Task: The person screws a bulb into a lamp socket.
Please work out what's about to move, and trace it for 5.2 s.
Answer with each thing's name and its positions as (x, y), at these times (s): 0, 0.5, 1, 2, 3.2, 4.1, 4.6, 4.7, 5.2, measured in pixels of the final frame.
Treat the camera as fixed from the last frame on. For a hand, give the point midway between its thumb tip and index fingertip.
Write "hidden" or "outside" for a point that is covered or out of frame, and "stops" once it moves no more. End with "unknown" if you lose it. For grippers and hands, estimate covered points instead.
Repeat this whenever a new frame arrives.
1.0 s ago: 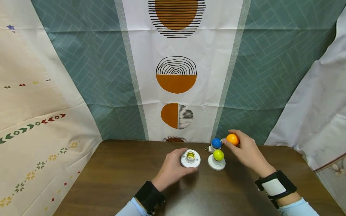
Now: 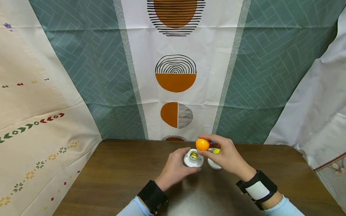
orange light bulb: (202, 145) (197, 151) stops
right hand: (198, 146) (194, 153) (193, 153) (193, 151) stops

